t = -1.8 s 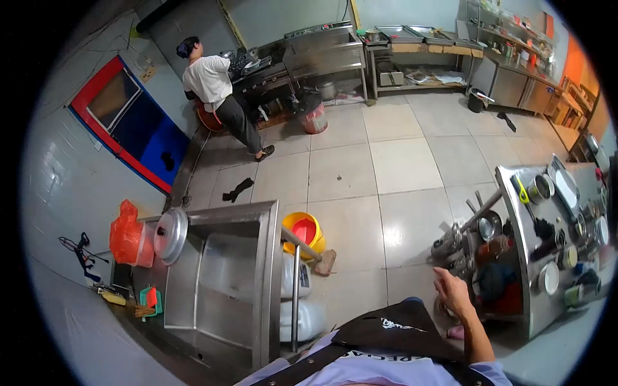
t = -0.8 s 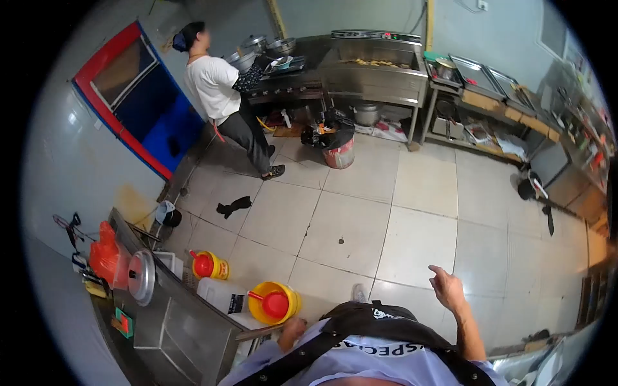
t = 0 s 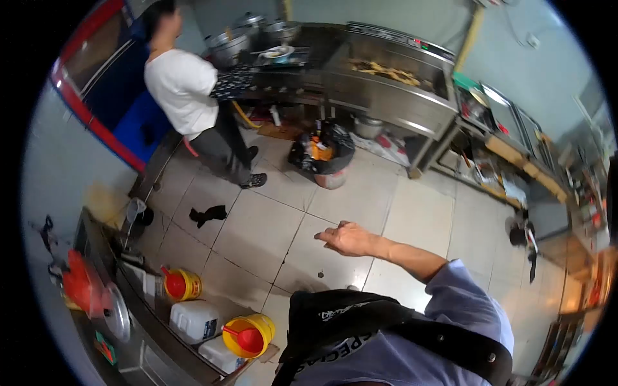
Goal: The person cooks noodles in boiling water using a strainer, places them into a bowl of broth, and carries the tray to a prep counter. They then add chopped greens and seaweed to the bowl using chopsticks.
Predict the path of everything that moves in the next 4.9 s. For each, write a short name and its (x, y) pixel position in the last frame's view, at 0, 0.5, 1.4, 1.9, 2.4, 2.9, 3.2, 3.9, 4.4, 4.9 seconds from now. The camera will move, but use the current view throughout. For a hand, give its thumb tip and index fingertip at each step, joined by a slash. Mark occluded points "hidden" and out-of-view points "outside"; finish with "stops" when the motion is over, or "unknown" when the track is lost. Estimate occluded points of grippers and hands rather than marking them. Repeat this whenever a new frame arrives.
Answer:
pair of wooden chopsticks: hidden hidden hidden hidden hidden (97, 346) (67, 317) (80, 152) (118, 108) (163, 80)
left hand: (262, 332)/(268, 334) (211, 299)/(215, 302) (156, 293)/(159, 293) (89, 327)/(90, 329) (98, 342)/(99, 345) (100, 347)/(100, 348) (69, 317)/(69, 319) (80, 153)/(83, 154) (119, 106)/(121, 109) (152, 84)/(156, 86)
right hand: (330, 247)/(322, 236) (235, 196)/(231, 190) (161, 180)/(158, 182) (124, 210)/(124, 210) (118, 221)/(121, 220) (114, 222)/(116, 221) (108, 218)/(109, 218) (79, 142)/(80, 143) (121, 98)/(122, 100) (168, 72)/(171, 72)

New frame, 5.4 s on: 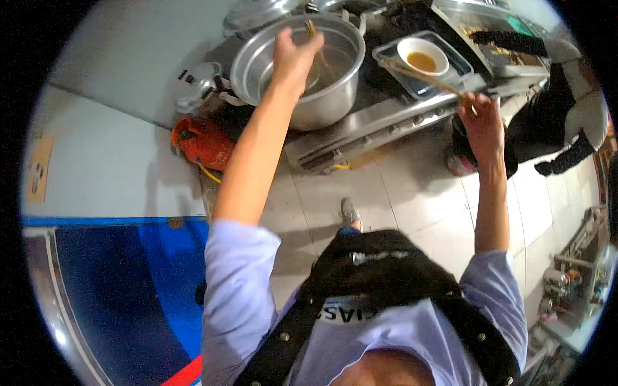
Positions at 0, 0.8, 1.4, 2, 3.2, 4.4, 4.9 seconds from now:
pair of wooden chopsticks: (432, 81) (453, 137) (443, 180) (446, 173) (293, 56) (284, 54) (276, 52)
mesh noodle strainer with wooden handle: (316, 60) (316, 60) (316, 60) (316, 60) (285, 73) (278, 71) (280, 71)
portion of white noodles: hidden hidden hidden hidden (297, 88) (284, 85) (286, 82)
left hand: (319, 37)/(293, 33) (278, 57)/(259, 60) (347, 168)/(341, 171) (345, 149)/(337, 153) (234, 34)/(248, 50) (243, 31)/(252, 46) (231, 29)/(242, 42)
right hand: (499, 104)/(482, 104) (486, 142)/(473, 140) (468, 182)/(457, 182) (473, 173)/(462, 174) (280, 49)/(284, 54) (277, 55)/(279, 57) (268, 57)/(269, 58)

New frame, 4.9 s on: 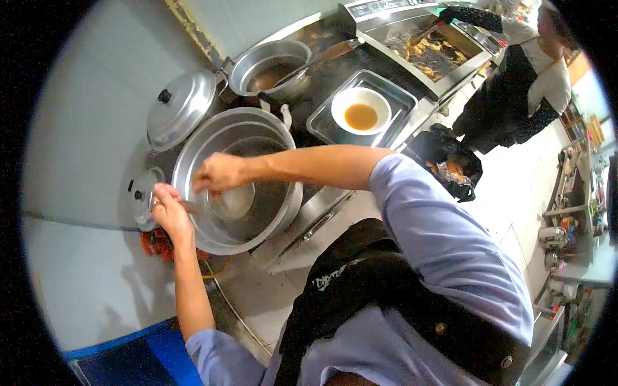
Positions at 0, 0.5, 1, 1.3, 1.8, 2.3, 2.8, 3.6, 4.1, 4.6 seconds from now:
pair of wooden chopsticks: (212, 185) (291, 131) (375, 87) (388, 75) (423, 83) (481, 102) (528, 180) (521, 195) (542, 178) hidden
long metal ladle with wooden grip: (307, 66) (307, 66) (295, 69) (299, 61) (321, 54) (369, 46) (446, 111) (440, 119) (436, 112) (348, 48)
left hand: (157, 184)/(174, 194) (165, 192)/(160, 188) (209, 275)/(193, 267) (250, 287)/(245, 279) (262, 271)/(260, 263) (268, 273)/(268, 265) (283, 266)/(283, 259) (285, 262)/(286, 256) (290, 253)/(292, 248) (281, 270)/(284, 263)
right hand: (207, 196)/(208, 193) (208, 10)/(216, 9) (311, 68)/(323, 69) (321, 58)/(333, 58) (352, 51)/(362, 55) (433, 51)/(427, 61) (502, 140)/(497, 142) (486, 171)/(485, 161) (498, 168)/(495, 162) (408, 68)/(415, 71)

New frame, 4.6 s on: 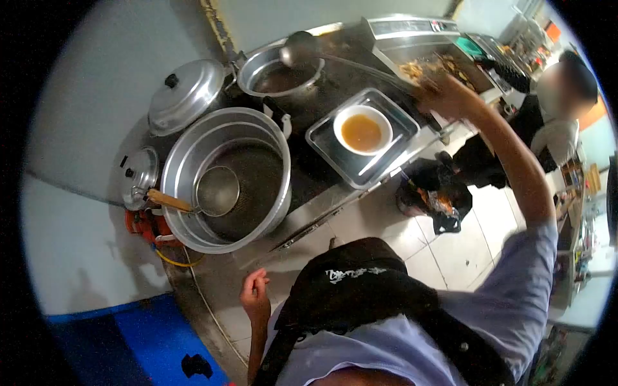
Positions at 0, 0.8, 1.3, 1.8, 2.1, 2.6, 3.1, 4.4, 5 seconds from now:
pair of wooden chopsticks: hidden hidden (218, 172) (215, 178) (214, 181) (213, 176) (221, 160) (211, 168) (406, 207)
long metal ladle with wooden grip: (362, 68) (322, 61) stops
portion of white noodles: (221, 194) (221, 194) (222, 196) (224, 201) (221, 200) (225, 194) (214, 206) (220, 209) (219, 202)
left hand: (258, 277)/(261, 271) (161, 228)/(142, 218) (158, 183)/(158, 183) (158, 186)/(155, 183) (152, 174)/(150, 171) (153, 166)/(152, 162) (157, 181)/(148, 172) (165, 177)/(145, 173) (157, 143)/(164, 161)
right hand: (417, 100)/(424, 104) (341, 39)/(341, 26) (194, 164)/(214, 172) (201, 181)/(209, 178) (200, 185)/(204, 180) (202, 164)/(206, 168) (218, 128)/(219, 140) (197, 138)/(205, 146) (424, 170)/(402, 179)

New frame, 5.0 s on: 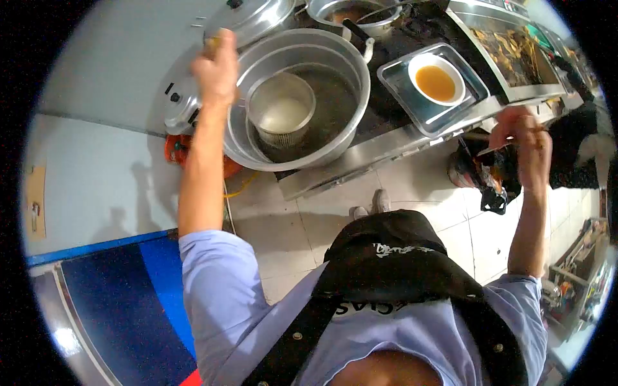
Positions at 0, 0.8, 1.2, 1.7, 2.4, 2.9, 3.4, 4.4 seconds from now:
pair of wooden chopsticks: (502, 145) (389, 208) (368, 219) (405, 190) (500, 103) (512, 67) (533, 58) hidden
mesh noodle strainer with wooden handle: (273, 103) (238, 49) (239, 46) (229, 65) (266, 67) (333, 24) outside (490, 56)
portion of white noodles: (284, 114) (246, 64) (254, 66) (256, 69) (269, 87) (295, 59) outside hidden
left hand: (226, 35)/(229, 56) (104, 26)/(112, 50) (105, 25)/(116, 54) (107, 65)/(128, 73) (143, 57)/(164, 65) outside unknown
right hand: (524, 111)/(500, 117) (326, 188)/(341, 185) (329, 186)/(337, 183) (383, 188)/(388, 186) (507, 96)/(484, 94) (533, 54)/(521, 69) (560, 59)/(547, 59) (491, 79)/(484, 77)

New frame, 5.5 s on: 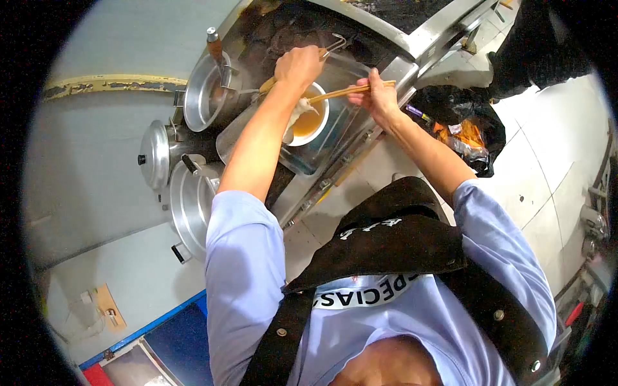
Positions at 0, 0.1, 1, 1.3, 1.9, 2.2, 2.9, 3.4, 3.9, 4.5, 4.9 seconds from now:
pair of wooden chopsticks: (348, 91) (346, 91) (327, 106) (321, 106) (309, 83) (318, 92) (310, 255) (308, 328) (337, 361) (360, 383) hidden
mesh noodle strainer with wooden handle: (239, 133) (237, 133) (234, 126) (214, 125) (201, 153) (186, 231) outside outside outside (520, 367) hidden
portion of white noodles: (299, 109) (300, 111) (301, 118) (298, 114) (289, 119) (282, 119) hidden hidden hidden hidden hidden
left hand: (318, 58)/(314, 58) (318, 59)/(315, 59) (325, 60)/(318, 58) (319, 46)/(307, 46) (133, 82)/(142, 88) (106, 247)/(128, 257) outside outside unknown
right hand: (373, 69)/(359, 83) (368, 67)/(356, 83) (332, 89)/(330, 87) (322, 92)/(319, 89) (324, 56)/(316, 63) (320, 63)/(315, 70) (287, 158)/(274, 143) (296, 338)/(285, 329) (306, 350)/(295, 343) outside (368, 382)/(363, 380)

